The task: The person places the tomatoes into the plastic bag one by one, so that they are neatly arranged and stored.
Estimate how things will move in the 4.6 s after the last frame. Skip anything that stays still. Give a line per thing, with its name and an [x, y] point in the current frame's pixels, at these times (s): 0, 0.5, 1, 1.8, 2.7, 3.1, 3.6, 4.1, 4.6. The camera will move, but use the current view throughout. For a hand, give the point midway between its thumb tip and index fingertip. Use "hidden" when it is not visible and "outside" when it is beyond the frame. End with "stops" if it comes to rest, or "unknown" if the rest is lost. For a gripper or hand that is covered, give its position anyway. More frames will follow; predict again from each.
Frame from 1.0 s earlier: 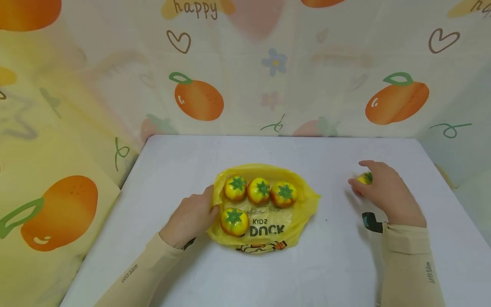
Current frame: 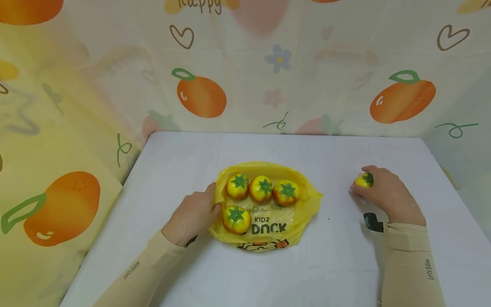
yellow tomato with green leaves: [364, 182] [360, 181] [345, 177] [318, 182] [274, 210] [268, 217] [265, 220] stops
right hand: [351, 179] [346, 177] [329, 171] [302, 179] [258, 210] [253, 216] [251, 220] stops

